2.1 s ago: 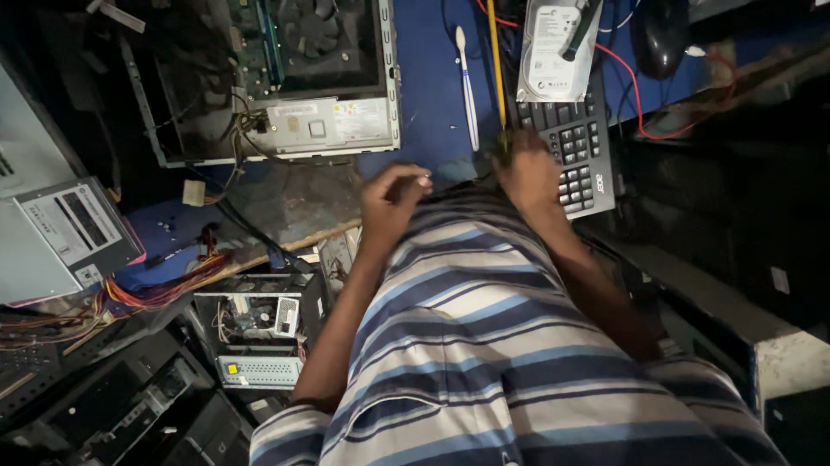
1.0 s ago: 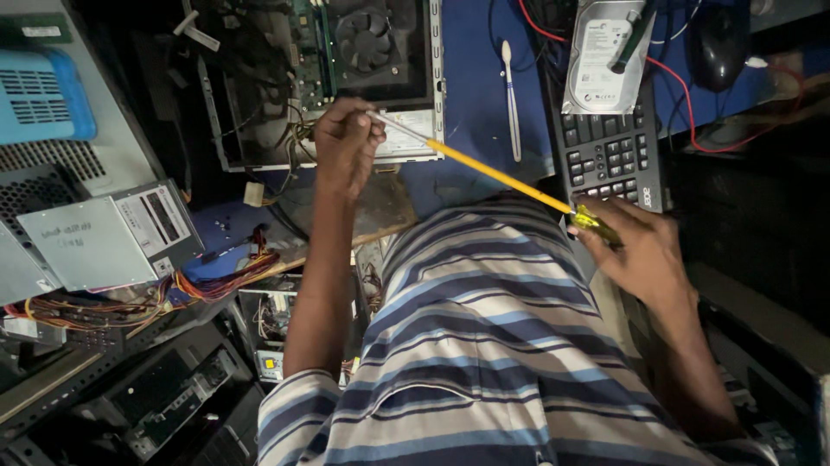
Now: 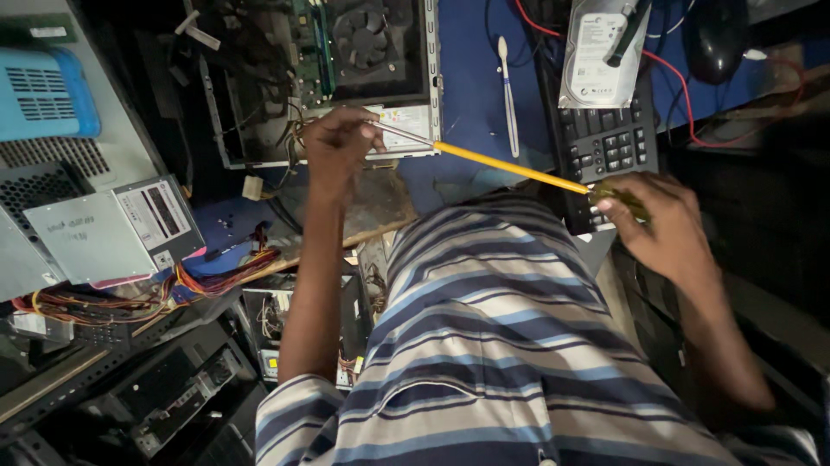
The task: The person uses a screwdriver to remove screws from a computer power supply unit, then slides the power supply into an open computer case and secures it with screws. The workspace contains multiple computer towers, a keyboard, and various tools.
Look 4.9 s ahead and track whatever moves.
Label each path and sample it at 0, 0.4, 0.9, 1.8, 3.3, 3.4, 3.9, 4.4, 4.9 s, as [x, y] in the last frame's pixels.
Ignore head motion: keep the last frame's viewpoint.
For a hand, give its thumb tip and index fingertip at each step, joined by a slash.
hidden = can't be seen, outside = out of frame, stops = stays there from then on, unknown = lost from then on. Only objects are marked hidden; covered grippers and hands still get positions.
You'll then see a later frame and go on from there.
long yellow screwdriver: [514, 168] [525, 171] [571, 168] [553, 178] [538, 150] [537, 150] [537, 145] [538, 149] [534, 154]
small metal screw: [367, 120] [383, 129] [451, 101] [445, 129] [423, 147] [424, 147] [422, 149] stops
left hand: [373, 127]/[373, 119] [383, 137]/[383, 129] [340, 123]/[301, 101] [363, 164]/[295, 104] [362, 173]/[316, 103] stops
right hand: [603, 203]/[604, 185] [617, 201]/[621, 183] [641, 212]/[648, 204] [610, 218]/[616, 202] [613, 174]/[617, 142] [615, 169]/[624, 142] [612, 159]/[624, 131] [608, 165]/[623, 135] [612, 168]/[626, 144]

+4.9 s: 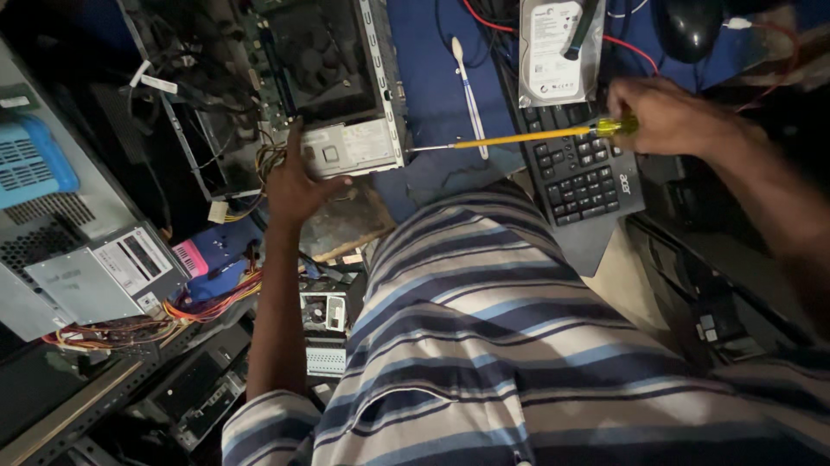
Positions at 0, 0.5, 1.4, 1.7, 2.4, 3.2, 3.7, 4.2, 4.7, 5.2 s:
long yellow screwdriver: [524, 137] [526, 136] [523, 135] [521, 136] [521, 132] [523, 121] [519, 134] [525, 122] [581, 87] [583, 138]
left hand: [351, 183]/[293, 118] [351, 183]/[294, 117] [349, 185]/[290, 120] [349, 184]/[291, 120] [348, 185]/[289, 121] [349, 185]/[287, 121] [351, 185]/[287, 122] [354, 186]/[291, 120] [461, 151]/[461, 138] [462, 76]/[460, 60]
right hand: [607, 143]/[620, 116] [611, 144]/[623, 114] [605, 139]/[615, 110] [606, 124]/[610, 112] [607, 137]/[619, 114] [611, 123]/[620, 96] [604, 139]/[615, 106] [601, 84]/[619, 97] [631, 159]/[623, 174] [625, 203]/[625, 214]

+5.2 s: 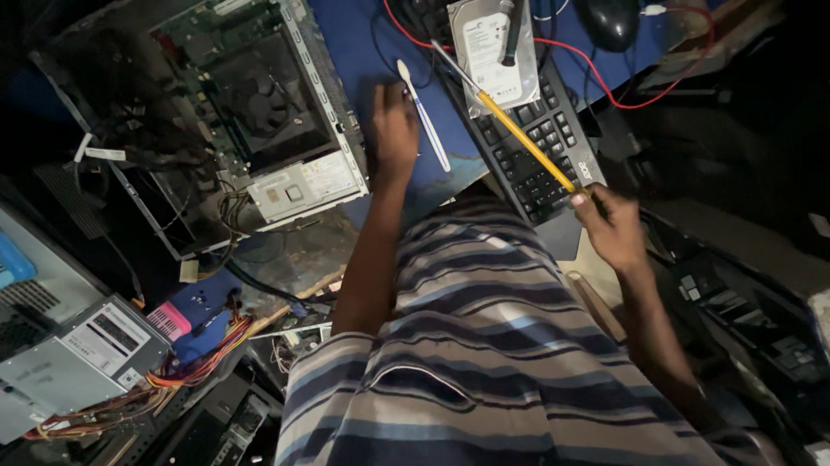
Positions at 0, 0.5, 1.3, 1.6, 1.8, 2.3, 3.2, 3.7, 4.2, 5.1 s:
long yellow screwdriver: [525, 141] [515, 151] [522, 149] [520, 145] [514, 149] [514, 153] [500, 127] [514, 140] [487, 172] [470, 170]
small metal screw: hidden [400, 90] [398, 100] [381, 100] [371, 102] [369, 106] [343, 102] [386, 114] [387, 174] [378, 177]
left hand: [405, 99]/[401, 84] [390, 103]/[392, 94] [389, 102]/[395, 95] [376, 103]/[379, 93] [368, 104]/[368, 94] [366, 109]/[366, 102] [359, 125]/[357, 111] [373, 159]/[296, 139] [376, 189]/[314, 156] [265, 166]/[241, 165]
right hand: [575, 197]/[578, 207] [575, 200]/[585, 191] [591, 194]/[607, 174] [601, 189]/[613, 171] [593, 193]/[606, 175] [597, 198]/[609, 177] [597, 162]/[602, 137] [602, 175]/[607, 155] [556, 181]/[554, 162] [541, 176]/[538, 156]

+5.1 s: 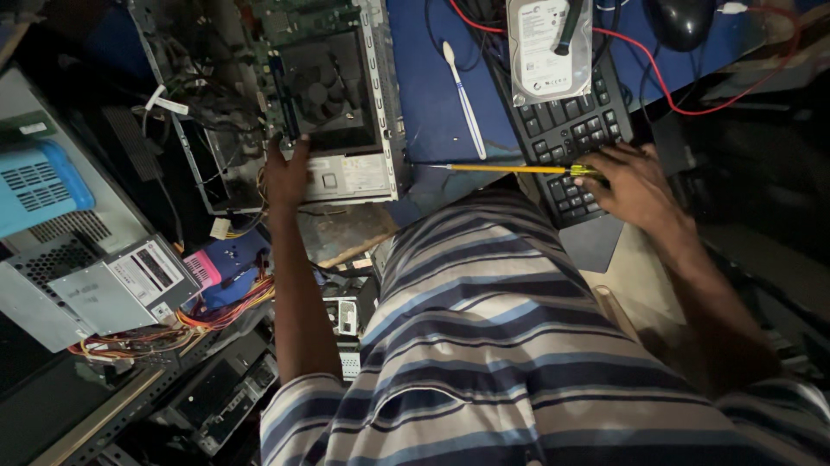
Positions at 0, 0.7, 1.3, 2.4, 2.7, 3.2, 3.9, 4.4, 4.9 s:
left hand: [304, 138]/[282, 134] [306, 139]/[283, 132] [306, 141]/[283, 134] [307, 142]/[284, 134] [312, 141]/[288, 132] [314, 140]/[308, 143] stops
right hand: [582, 184]/[582, 162] [586, 181]/[584, 160] [588, 182]/[586, 158] [583, 178]/[598, 150] [595, 166]/[600, 153] [595, 161]/[601, 155] [585, 185]/[600, 163] [592, 180]/[603, 161] [599, 167]/[610, 157]

